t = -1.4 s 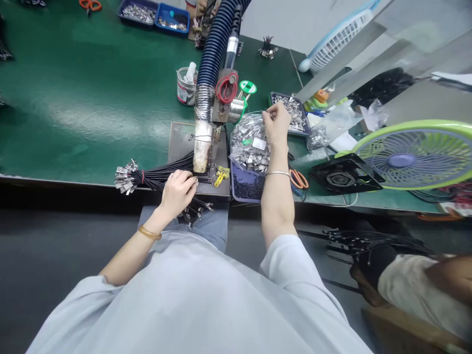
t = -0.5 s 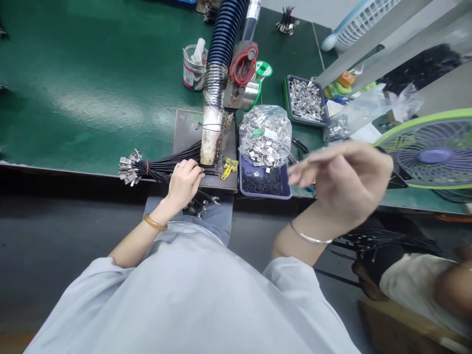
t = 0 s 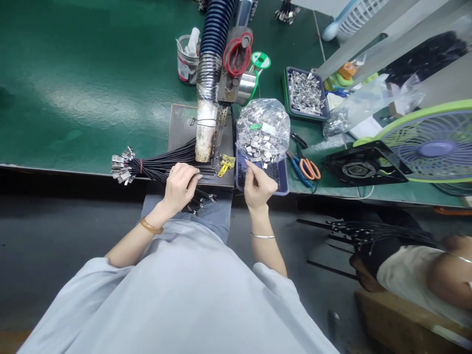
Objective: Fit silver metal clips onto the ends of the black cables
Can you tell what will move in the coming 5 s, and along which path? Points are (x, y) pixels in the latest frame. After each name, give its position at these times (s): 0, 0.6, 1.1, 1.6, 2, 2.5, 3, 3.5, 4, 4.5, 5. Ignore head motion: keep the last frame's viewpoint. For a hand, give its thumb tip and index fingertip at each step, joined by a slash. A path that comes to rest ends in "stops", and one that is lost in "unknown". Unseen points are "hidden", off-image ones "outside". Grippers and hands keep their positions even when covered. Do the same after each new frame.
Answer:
bundle of black cables with red band: (155, 166) (155, 166) (155, 166) (155, 166) (155, 166) (155, 166) (155, 166) (157, 175) (159, 157) (155, 160) (155, 160)
single black cable: hidden hidden hidden hidden hidden hidden hidden hidden hidden (190, 168) (193, 177)
thin silver metal strip: (247, 162) (263, 161) (252, 158) (220, 179) (216, 178) (227, 176) (219, 176) (220, 176) (232, 175) (223, 180) (223, 177)
silver metal clip: hidden hidden (254, 158) (216, 178) (213, 179) (224, 175) (216, 174) (217, 175) (230, 174) (220, 179) (219, 175)
left hand: (196, 173)/(198, 177) (205, 182)/(206, 186) (210, 182)/(211, 183) (211, 184)/(211, 186) (210, 184)/(204, 189) (210, 177)/(207, 178) (197, 174)/(200, 178) (176, 159)/(178, 148) (183, 148)/(186, 139) (201, 169)/(201, 172) (207, 180)/(207, 184)
right hand: (247, 168)/(238, 162) (260, 161)/(260, 164) (253, 162)/(257, 164) (218, 184)/(214, 187) (213, 186)/(208, 188) (227, 178)/(224, 180) (218, 180)/(215, 182) (219, 182)/(217, 184) (236, 179)/(236, 182) (222, 183)/(220, 185) (227, 182)/(224, 184)

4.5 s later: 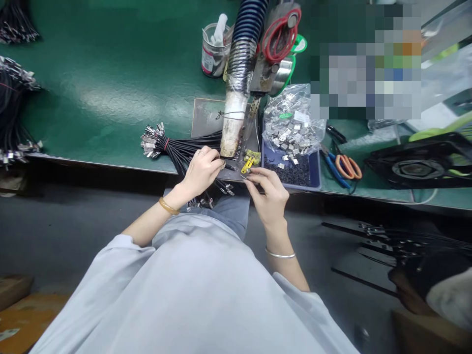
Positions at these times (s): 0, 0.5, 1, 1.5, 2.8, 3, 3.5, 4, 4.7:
single black cable: (211, 162) (215, 171) (216, 169) (218, 170) stops
thin silver metal strip: (246, 175) (249, 172) (243, 168) (242, 166) (243, 168) (244, 167) hidden hidden hidden
silver metal clip: (243, 174) (244, 170) (239, 166) stops
left hand: (223, 164)/(222, 167) (230, 175)/(229, 179) (233, 170)/(236, 173) (230, 166)/(235, 171) (230, 170)/(233, 178) (230, 168)/(233, 175) (233, 168)/(236, 173) stops
right hand: (246, 179)/(243, 180) (252, 177)/(249, 180) (243, 172)/(242, 177) (240, 172)/(237, 178) (240, 169)/(241, 175) stops

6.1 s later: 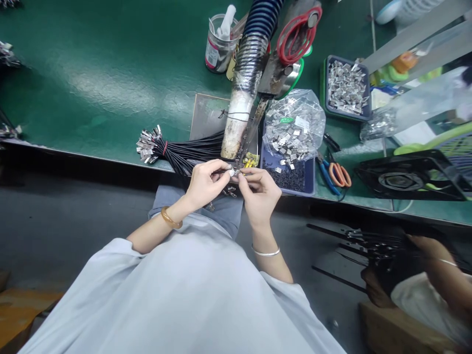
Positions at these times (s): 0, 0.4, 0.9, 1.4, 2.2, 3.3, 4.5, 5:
thin silver metal strip: (242, 173) (241, 170) (241, 171) (236, 175) (279, 159) (240, 175) (243, 170) (257, 173)
left hand: (228, 171)/(230, 175) (230, 170)/(235, 174) (229, 170)/(235, 174) (227, 177)/(229, 182) (227, 179)/(227, 186) (228, 179)/(224, 186) (232, 170)/(234, 176) (232, 169)/(235, 175)
right hand: (239, 174)/(241, 182) (239, 172)/(238, 179) (239, 173)/(237, 182) (233, 178)/(232, 181) (272, 160)/(276, 163) (234, 173)/(235, 188) (241, 171)/(241, 178) (240, 168)/(240, 175)

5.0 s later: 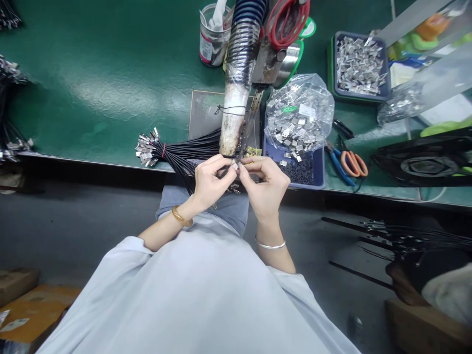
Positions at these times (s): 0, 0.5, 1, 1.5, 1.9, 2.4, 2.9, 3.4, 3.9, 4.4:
single black cable: (220, 171) (220, 172) (218, 182) (220, 184) hidden hidden hidden hidden hidden hidden
single black cable: hidden hidden hidden (214, 157) (216, 176) (216, 174) (216, 175) (216, 174) (217, 168) (217, 168)
thin silver metal strip: (258, 168) (275, 171) (297, 174) (286, 159) (273, 165) (251, 173) (240, 170) (244, 171) hidden hidden
silver metal clip: (238, 165) (237, 166) (237, 183) (236, 188) hidden hidden hidden hidden hidden hidden
silver metal clip: hidden hidden hidden (286, 156) (287, 154) (247, 174) (236, 170) (239, 170) (237, 163) (236, 164)
left hand: (233, 165)/(236, 171) (232, 167)/(235, 174) (228, 180)/(231, 186) (225, 159)/(225, 166) (230, 176)/(233, 177) (232, 173)/(231, 178) (233, 176)/(231, 181) (234, 175)/(232, 179) (233, 166)/(233, 170) (235, 166)/(235, 169)
right hand: (240, 165)/(240, 172) (239, 168)/(237, 178) (285, 176)/(283, 177) (281, 163)/(285, 168) (284, 155)/(285, 159) (249, 175)/(251, 181) (236, 174)/(233, 178) (242, 173)/(241, 176) (242, 171)/(238, 177) (239, 172)/(236, 179)

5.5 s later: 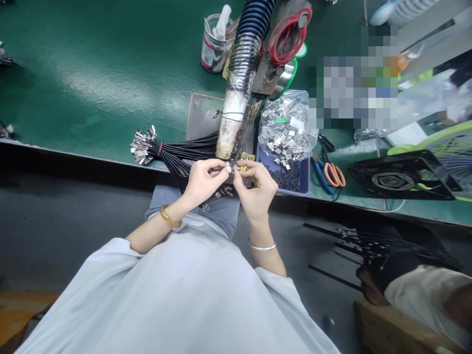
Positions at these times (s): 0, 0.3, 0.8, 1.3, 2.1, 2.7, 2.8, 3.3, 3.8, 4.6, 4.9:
single black cable: (213, 171) (213, 170) (213, 171) (214, 171) (216, 180) (213, 180) (211, 181) (213, 175) (212, 174) (213, 178) (212, 178)
thin silver metal strip: hidden hidden hidden hidden (239, 169) (233, 179) (236, 178) (248, 174) (260, 170) (234, 173) hidden
silver metal clip: (233, 167) (233, 166) (232, 169) (232, 167) (234, 178) (229, 181) (227, 183) (235, 182) (232, 173) (229, 177) (227, 178)
left hand: (229, 169)/(231, 173) (229, 169)/(233, 171) (228, 171)/(231, 174) (229, 170)/(234, 171) (226, 180)/(231, 181) (223, 183)/(224, 189) (222, 184)/(223, 190) (231, 181)/(229, 183) (226, 175)/(221, 180) (227, 179)/(220, 184) (226, 181)/(220, 185)
right hand: (236, 171)/(236, 179) (235, 170)/(234, 178) (235, 174)/(235, 181) (234, 170)/(233, 177) (238, 168)/(242, 175) (227, 180)/(228, 185) (227, 179)/(228, 187) (266, 164)/(268, 166) (255, 170)/(258, 171) (234, 169)/(233, 182) (228, 172)/(232, 188)

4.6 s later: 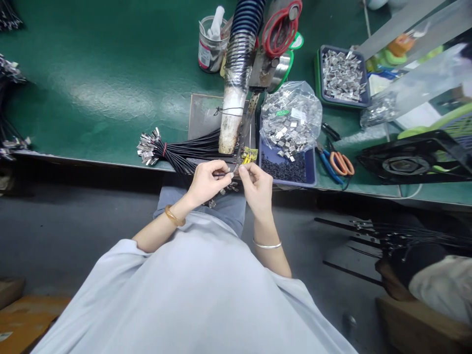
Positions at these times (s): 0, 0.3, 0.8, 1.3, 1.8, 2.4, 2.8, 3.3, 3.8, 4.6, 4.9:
single black cable: hidden hidden hidden hidden hidden hidden hidden (213, 159) (211, 171) (215, 169) (216, 170)
thin silver metal strip: (238, 168) hidden hidden hidden hidden hidden (284, 167) (292, 154) (291, 153) (238, 168) (244, 167)
silver metal clip: (234, 173) (232, 174) (234, 169) (237, 167) (236, 165) (237, 166) (236, 179) (234, 186) hidden hidden hidden
silver metal clip: hidden hidden hidden hidden hidden hidden hidden (290, 152) (288, 152) (234, 167) (239, 167)
left hand: (231, 175)/(225, 180) (230, 176)/(224, 181) (234, 170)/(233, 175) (234, 167)/(234, 173) (232, 166)/(234, 172) (232, 167)/(233, 172) (229, 178)/(231, 182) (223, 161)/(223, 168) (222, 178)/(221, 177) (232, 171)/(231, 175) (231, 172)/(232, 176)
right hand: (238, 164)/(237, 177) (232, 167)/(237, 183) (275, 167)/(275, 164) (240, 170)/(241, 175) (238, 167)/(239, 171) (239, 169)/(242, 175) (292, 172)/(289, 176) (286, 153)/(292, 158) (288, 150)/(291, 158) (235, 171)/(233, 172) (250, 172)/(246, 173)

